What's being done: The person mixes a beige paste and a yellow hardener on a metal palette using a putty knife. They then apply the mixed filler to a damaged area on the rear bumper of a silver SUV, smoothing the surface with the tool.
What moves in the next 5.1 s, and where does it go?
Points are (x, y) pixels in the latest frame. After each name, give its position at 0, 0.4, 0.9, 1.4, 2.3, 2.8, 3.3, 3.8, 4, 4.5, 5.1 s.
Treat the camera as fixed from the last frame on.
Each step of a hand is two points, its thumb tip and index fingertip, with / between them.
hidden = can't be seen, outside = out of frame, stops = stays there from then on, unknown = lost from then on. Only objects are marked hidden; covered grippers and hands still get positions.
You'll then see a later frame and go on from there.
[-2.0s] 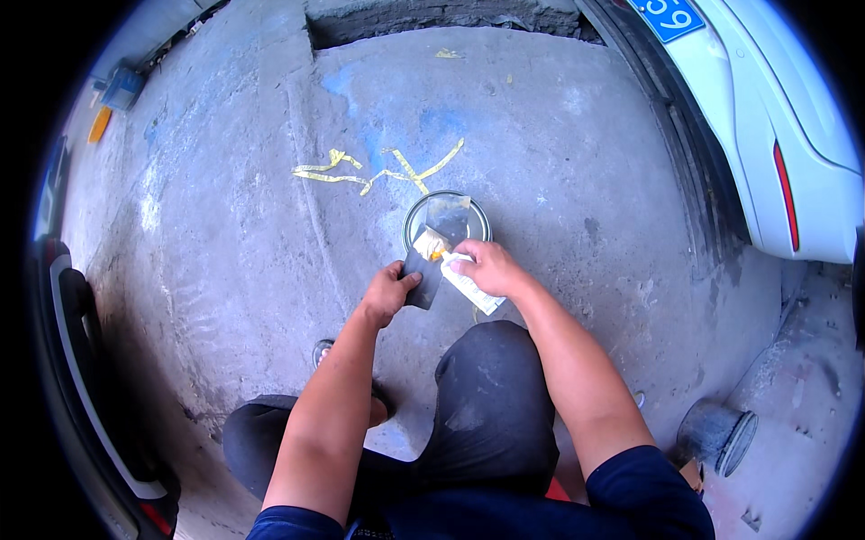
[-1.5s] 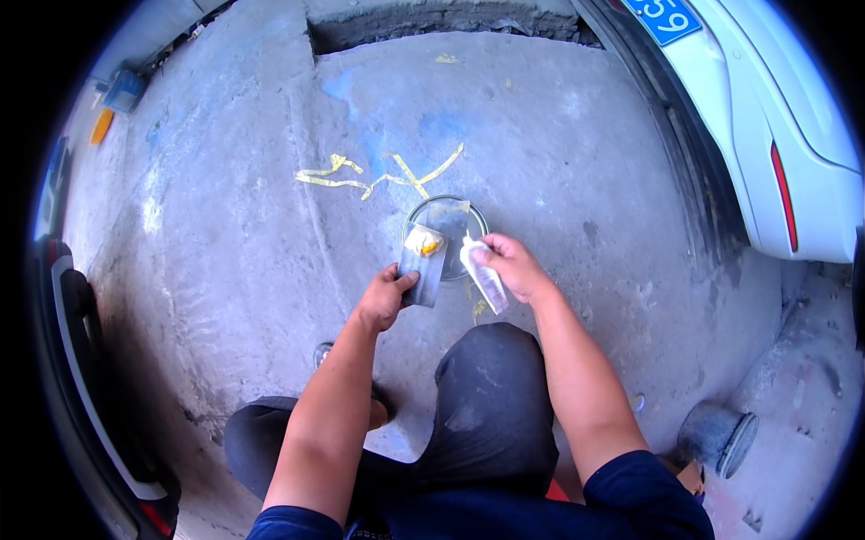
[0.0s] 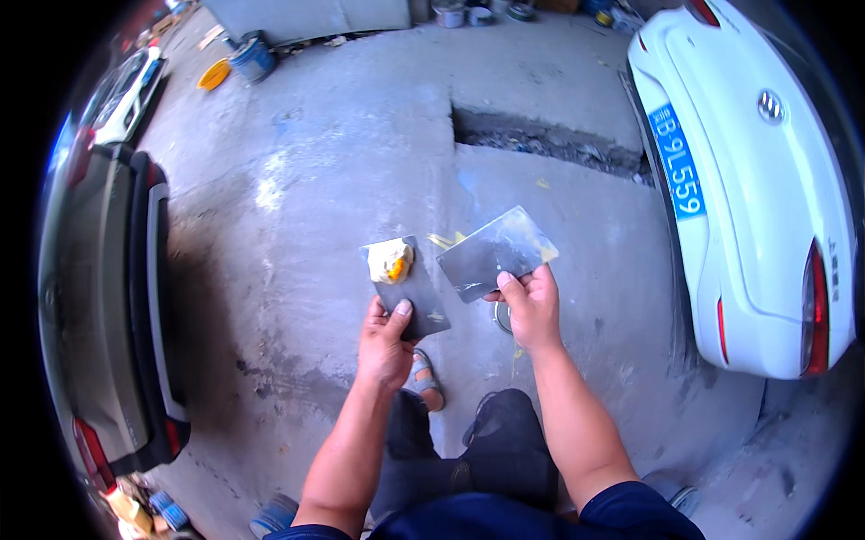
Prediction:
dark metal mixing palette: (406, 288) (215, 256) (112, 176) hidden hidden hidden hidden hidden hidden hidden (102, 483)
flat steel putty knife: (496, 254) (274, 175) (157, 74) hidden (59, 353) (71, 388) (71, 406) hidden hidden hidden hidden
left hand: (405, 304)/(404, 289) (218, 278)/(220, 257) (110, 187)/(118, 173) unknown
right hand: (504, 273)/(507, 253) (286, 233)/(291, 202) (157, 107)/(161, 131) unknown

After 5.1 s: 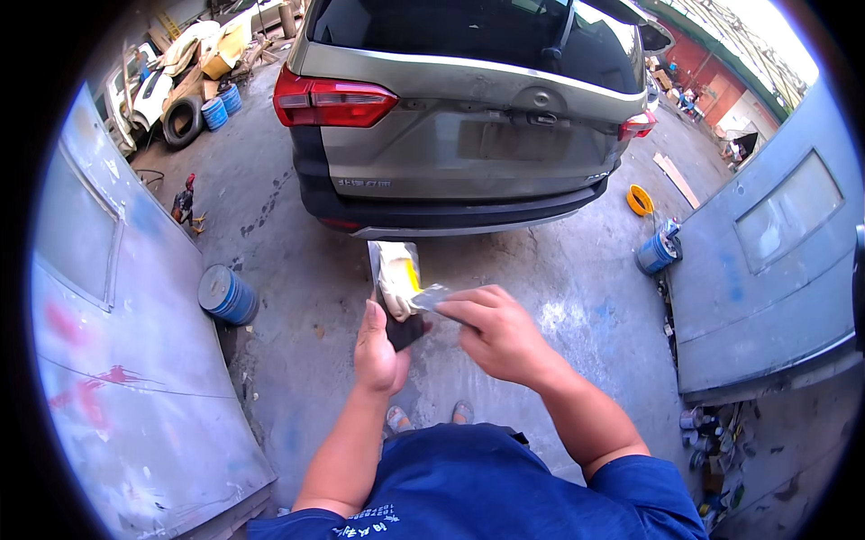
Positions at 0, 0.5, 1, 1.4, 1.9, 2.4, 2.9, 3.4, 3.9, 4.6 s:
dark metal mixing palette: (399, 296) (420, 325) (437, 293) (427, 342) (405, 301) (419, 337) (422, 301) (414, 349) (409, 292) (419, 341)
flat steel putty knife: (439, 302) (477, 279) (475, 325) (466, 313) (439, 284) (443, 287) (471, 322) (460, 321) (465, 343) (457, 299)
left hand: (368, 301)/(395, 274) (369, 316)/(428, 296) (421, 321)/(432, 293) (380, 327)/(439, 319) (375, 307)/(407, 285) (366, 323)/(428, 307) (391, 317)/(422, 283) (370, 327)/(428, 321) (372, 306)/(419, 265) (365, 321)/(427, 314)
right hand: (470, 325)/(446, 302) (505, 297)/(483, 283) (478, 305)/(469, 278) (495, 336)/(471, 318) (476, 311)/(453, 289) (485, 313)/(451, 296) (478, 315)/(471, 289) (503, 341)/(481, 336) (481, 342)/(473, 310) (485, 328)/(457, 310)

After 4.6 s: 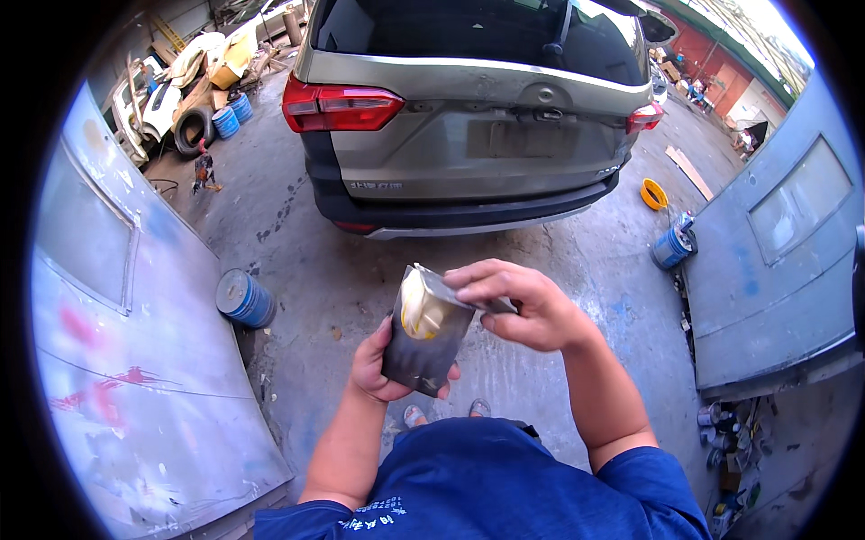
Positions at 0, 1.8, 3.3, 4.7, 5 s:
dark metal mixing palette: (427, 333) (428, 309) (415, 314) (391, 312) (429, 281)
flat steel putty knife: (461, 290) (497, 274) (457, 340) (414, 281) (470, 240)
left hand: (374, 314)/(435, 307) (402, 311)/(437, 293) (389, 332)/(421, 300) (350, 294)/(406, 285) (383, 265)/(438, 254)
right hand: (489, 319)/(461, 301) (520, 276)/(510, 234) (461, 325)/(453, 300) (471, 308)/(433, 285) (497, 263)/(481, 238)

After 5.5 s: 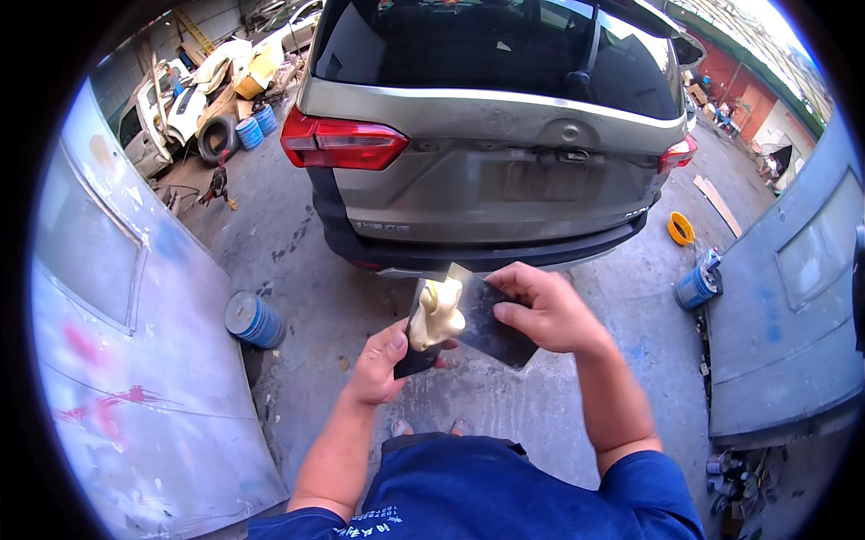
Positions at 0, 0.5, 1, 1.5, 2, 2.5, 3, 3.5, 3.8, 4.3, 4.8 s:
dark metal mixing palette: (427, 328) (376, 329) (354, 277) (369, 251) (383, 283) (373, 259) (358, 281) (349, 257) (398, 263) (383, 299) (412, 293)
flat steel putty knife: (489, 316) (401, 288) (394, 293) (397, 305) (399, 246) (386, 242) (365, 248) (408, 301) (414, 289) (405, 269) (492, 253)
left hand: (402, 335)/(437, 314) (341, 304)/(389, 308) (323, 265)/(360, 263) (334, 261)/(381, 247) (357, 267)/(399, 267) (348, 254)/(382, 244) (326, 266)/(370, 261) (318, 258)/(359, 238) (381, 286)/(398, 262) (359, 275)/(403, 282) (383, 266)/(429, 274)
right hand: (500, 310)/(489, 289) (439, 309)/(413, 304) (405, 292)/(415, 270) (405, 301)/(408, 282) (435, 273)/(415, 245) (407, 275)/(389, 251) (412, 278)/(372, 256) (427, 303)/(424, 275) (422, 275)/(420, 251) (432, 302)/(405, 279) (498, 274)/(498, 234)

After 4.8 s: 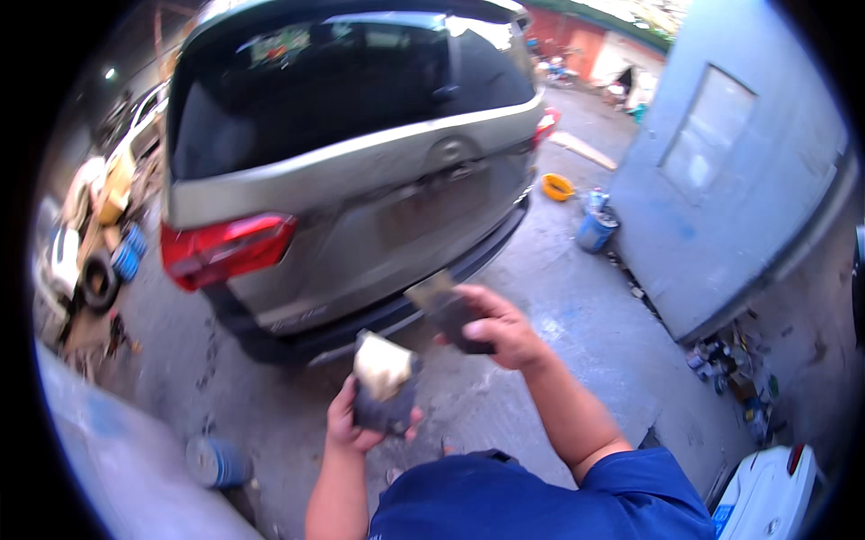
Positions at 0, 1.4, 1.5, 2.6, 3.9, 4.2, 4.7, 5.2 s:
dark metal mixing palette: (385, 386) (414, 385) (418, 388) (428, 324) (373, 328) (385, 373) (382, 338) (383, 382)
flat steel putty knife: (451, 313) (479, 341) (479, 349) (462, 364) (391, 326) (399, 326) (436, 363) (407, 353)
left hand: (342, 374)/(390, 359) (370, 367)/(423, 363) (375, 367)/(430, 365) (404, 340)/(432, 309) (360, 346)/(376, 315) (339, 359)/(395, 340) (358, 357)/(386, 320) (345, 367)/(396, 355)
right hand: (470, 331)/(447, 291) (493, 338)/(467, 315) (490, 343)/(458, 327) (473, 360)/(466, 335) (429, 351)/(399, 335) (450, 346)/(411, 337) (445, 362)/(435, 338) (461, 366)/(435, 366)

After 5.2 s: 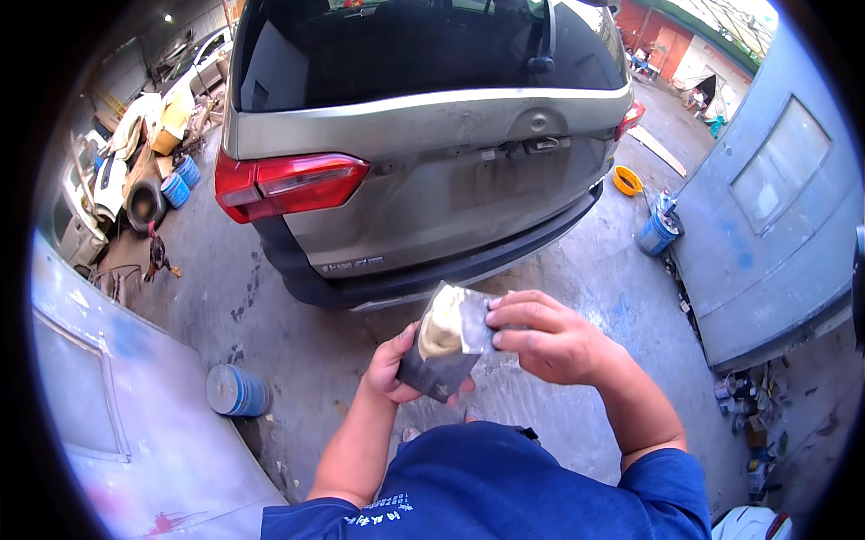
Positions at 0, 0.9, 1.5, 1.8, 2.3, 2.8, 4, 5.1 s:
dark metal mixing palette: (439, 346) (459, 367) (458, 349) (444, 307) (451, 327) (434, 313) (430, 297) (418, 303)
flat steel putty knife: (474, 321) (505, 337) (497, 307) (517, 327) (510, 294) (496, 262) (469, 354) (441, 275)
left hand: (403, 324)/(458, 320) (419, 336)/(476, 348) (426, 323)/(474, 325) (406, 303)/(450, 285) (440, 332)/(459, 307) (392, 306)/(442, 291) (396, 322)/(428, 279) (400, 317)/(413, 286)
right hand: (526, 345)/(503, 341) (506, 330)/(486, 314) (540, 324)/(510, 317) (538, 331)/(532, 295) (532, 284)/(523, 247) (509, 297)/(487, 268) (480, 348)/(470, 322) (475, 309)/(452, 282)

